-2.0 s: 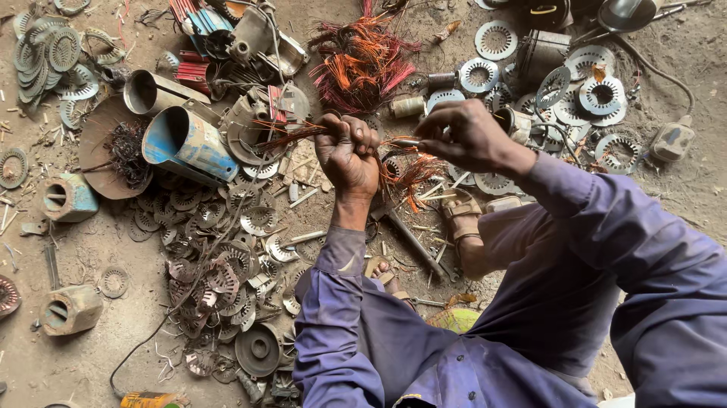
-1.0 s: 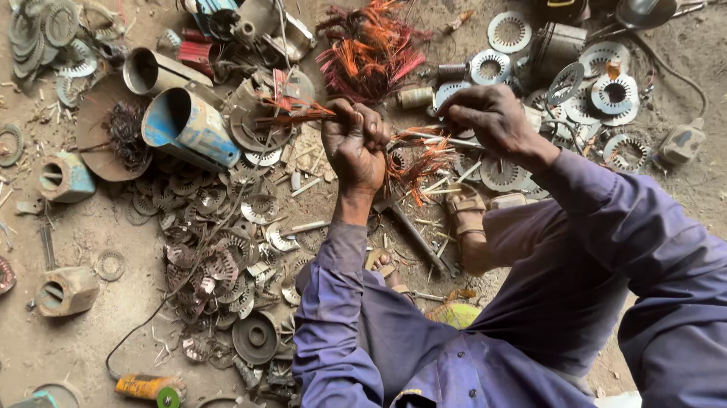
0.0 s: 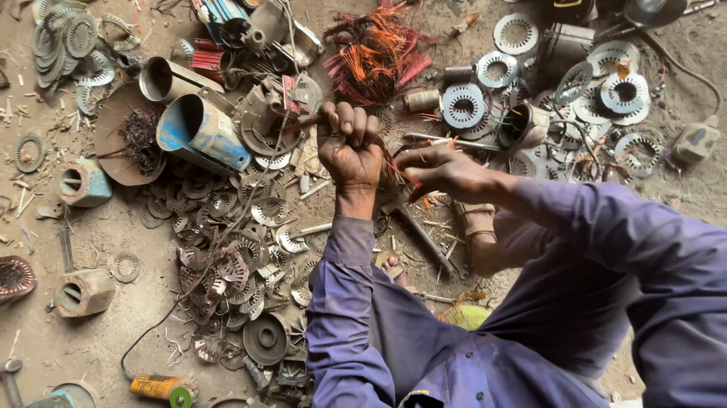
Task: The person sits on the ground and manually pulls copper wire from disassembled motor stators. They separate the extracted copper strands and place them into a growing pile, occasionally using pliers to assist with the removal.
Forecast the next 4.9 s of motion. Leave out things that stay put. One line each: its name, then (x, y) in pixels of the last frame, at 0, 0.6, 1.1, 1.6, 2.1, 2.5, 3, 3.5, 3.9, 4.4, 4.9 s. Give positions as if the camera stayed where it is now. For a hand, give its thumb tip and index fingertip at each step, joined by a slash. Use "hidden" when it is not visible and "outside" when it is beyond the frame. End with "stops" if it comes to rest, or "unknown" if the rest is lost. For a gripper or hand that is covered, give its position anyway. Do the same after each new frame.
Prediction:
orange copper wire bundle: (312, 120) (316, 91) hidden hidden hidden hidden hidden hidden hidden hidden hidden
small motor stator with copper windings: (393, 170) (393, 170) (393, 170) (403, 151) (414, 163) (410, 163) (405, 167) stops
dark-handled pliers: hidden hidden hidden hidden (427, 182) (526, 130) (475, 144) hidden hidden hidden hidden
dark straight copper wire bundle: hidden hidden hidden hidden hidden (484, 130) (442, 103) (460, 143) (467, 140) (475, 137) (480, 125)
left hand: (335, 113)/(331, 113) (344, 119)/(343, 122) (408, 115)/(402, 108) (419, 142)/(384, 130) (411, 166)/(397, 144) (427, 159)/(391, 136) (454, 118)/(467, 112) (457, 163)/(444, 162) (460, 157)/(464, 131) (456, 168)/(472, 180) (464, 167)/(476, 182)
right hand: (414, 170)/(400, 171) (485, 164)/(473, 143) (460, 137)/(457, 131) (412, 159)/(422, 161) (425, 190)/(433, 192) (535, 148)/(545, 152) (487, 175)/(494, 175) (472, 141)/(465, 137) (467, 144)/(470, 154) (473, 129)/(472, 136) (490, 129)/(475, 124)

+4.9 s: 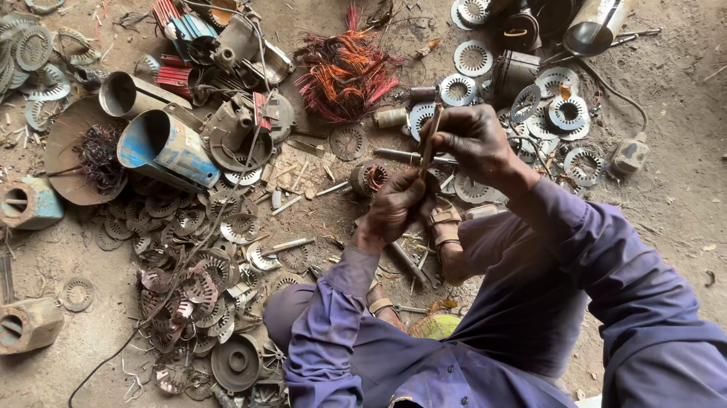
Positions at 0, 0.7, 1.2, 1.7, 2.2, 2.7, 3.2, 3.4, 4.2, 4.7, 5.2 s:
dark straight copper wire bundle: (431, 138) (423, 134) (413, 125) (398, 118) (422, 124) (411, 130) (406, 140) (368, 144) (405, 144) (410, 145) (386, 145)
yellowish insulation strip: hidden (436, 126) (432, 140) (426, 127) (439, 129) (420, 124) (444, 122) (519, 67) hidden hidden hidden
left hand: (419, 178)/(431, 192) (394, 153)/(385, 144) (397, 146)/(390, 137) (398, 154)/(405, 158) (401, 160)/(408, 163) (401, 163)/(405, 164) (394, 164)/(396, 174) (366, 171)/(376, 174) (392, 183)/(397, 177) (389, 180)/(394, 176) (379, 180)/(390, 181)
right hand: (438, 141)/(425, 137) (430, 128)/(430, 132) (410, 139)/(416, 148) (420, 136)/(421, 131) (418, 153)/(416, 154) (409, 158)/(406, 151) (466, 110)/(462, 123) (520, 71)/(535, 75) (419, 149)/(418, 151) (428, 135)/(422, 141) (438, 126)/(435, 137)

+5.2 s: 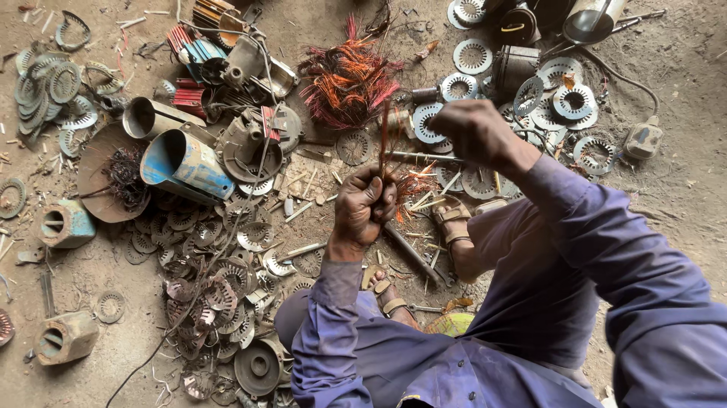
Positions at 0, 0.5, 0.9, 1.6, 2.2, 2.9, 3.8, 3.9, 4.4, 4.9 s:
dark straight copper wire bundle: (384, 142) (392, 139) (380, 136) (389, 124) (402, 124) (390, 126) (383, 125) (373, 130) (387, 127) (400, 128)
left hand: (379, 176)/(390, 176) (385, 176)/(391, 175) (382, 171)/(388, 169) (387, 167)/(382, 158) (407, 160)/(405, 155) (401, 162)/(399, 158) (396, 155)/(393, 161) (388, 157)/(387, 158) (396, 164)/(395, 167) (405, 165)/(399, 165)
right hand: (434, 121)/(432, 132) (418, 142)/(419, 140) (408, 146)/(403, 139) (424, 130)/(424, 135) (410, 152)/(411, 148) (410, 155)/(415, 151) (406, 159)/(415, 164) (425, 142)/(428, 145) (422, 130)/(420, 126) (434, 119)/(433, 123)

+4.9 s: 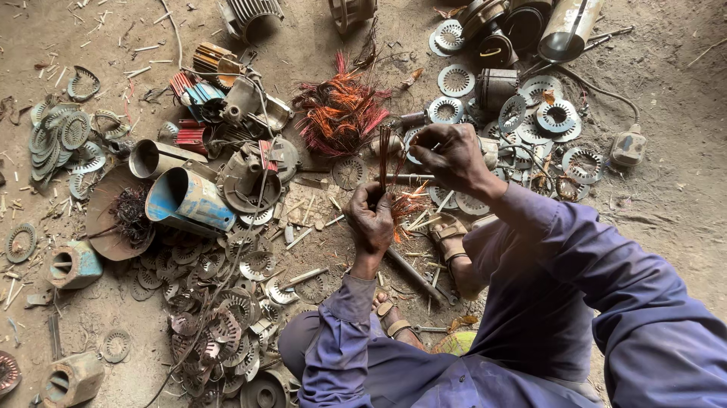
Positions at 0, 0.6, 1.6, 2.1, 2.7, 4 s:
dark straight copper wire bundle: (384, 156) (385, 160) (378, 165) (366, 166) (380, 160) (371, 171)
left hand: (391, 190)/(385, 190) (384, 195)/(384, 195) (387, 195)/(386, 194) (377, 196)/(377, 197) (387, 201)/(390, 196) (385, 200)/(383, 197)
right hand: (414, 146)/(414, 149) (409, 151)/(411, 153) (408, 161)/(410, 169) (402, 169)/(403, 163) (424, 155)/(414, 152) (387, 196)/(383, 190)

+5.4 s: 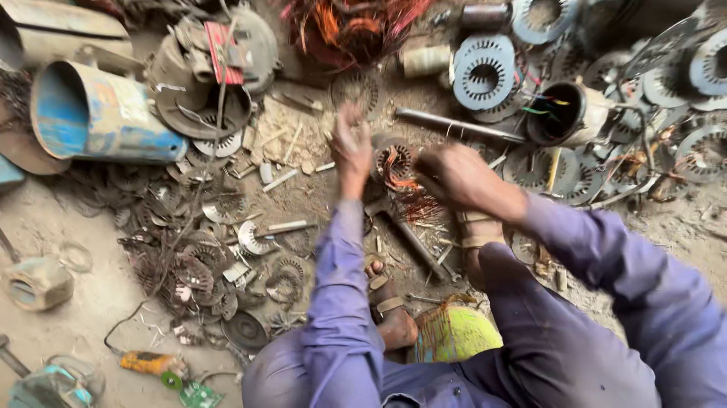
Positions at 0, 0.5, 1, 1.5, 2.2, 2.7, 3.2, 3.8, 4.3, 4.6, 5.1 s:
small motor stator with copper windings: (393, 162) (384, 153) (384, 155) (400, 158) (408, 151) (411, 156) (407, 152) (404, 160) (402, 167) stops
dark-handled pliers: (429, 181) (401, 158) (405, 166) (433, 191) (427, 195) (425, 179) (433, 206) hidden hidden hidden hidden
copper wire bundle with white sleeves: hidden hidden hidden (414, 167) (417, 171) (420, 175) (422, 178) (416, 142) (407, 173) (726, 64) (639, 258)
left hand: (366, 108)/(360, 97) (375, 136)/(374, 122) (384, 141)/(380, 125) (401, 147)/(396, 128) (423, 137)/(409, 118) (428, 131)/(409, 107) (424, 136)/(409, 119) (431, 158)/(410, 123) (435, 149)/(415, 112) (426, 150)/(409, 104) (544, 355)/(546, 303)
right hand: (418, 175)/(427, 169) (393, 155)/(391, 160) (402, 165)/(401, 173) (416, 183)/(412, 186) (419, 180)/(416, 201) (416, 168)/(409, 182) (429, 196)/(421, 208) (424, 160)/(418, 157) (429, 195)/(429, 203) (645, 139)/(619, 166) (609, 258)/(567, 284)

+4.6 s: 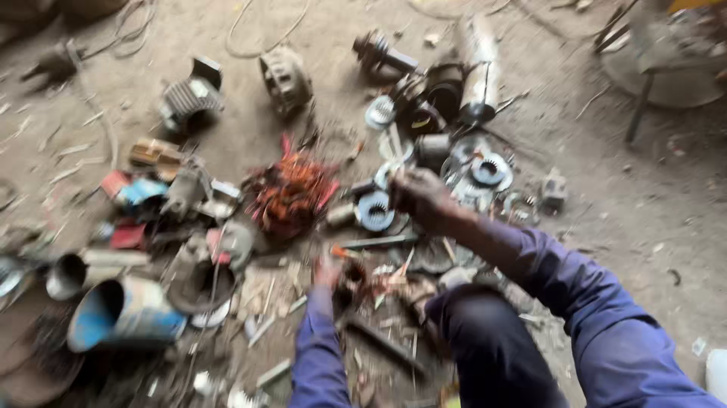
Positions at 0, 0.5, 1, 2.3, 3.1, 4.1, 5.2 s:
copper wire bundle with white sleeves: (394, 147) (384, 190) (379, 248) (292, 175) hidden hidden hidden
long reddish copper wire bundle: hidden hidden hidden hidden hidden (384, 202) (302, 208)
left hand: (353, 248)/(335, 228) (400, 259)/(395, 242) (382, 259)/(384, 256) (289, 179)/(281, 164) (367, 250)/(352, 246) (345, 231)/(357, 220) (314, 196)/(307, 198)
right hand: (398, 175)/(397, 187) (385, 199)/(377, 214) (386, 173)/(383, 184) (431, 251)/(436, 243) (356, 286)/(361, 292) (474, 143)/(468, 170) (416, 250)/(412, 248)

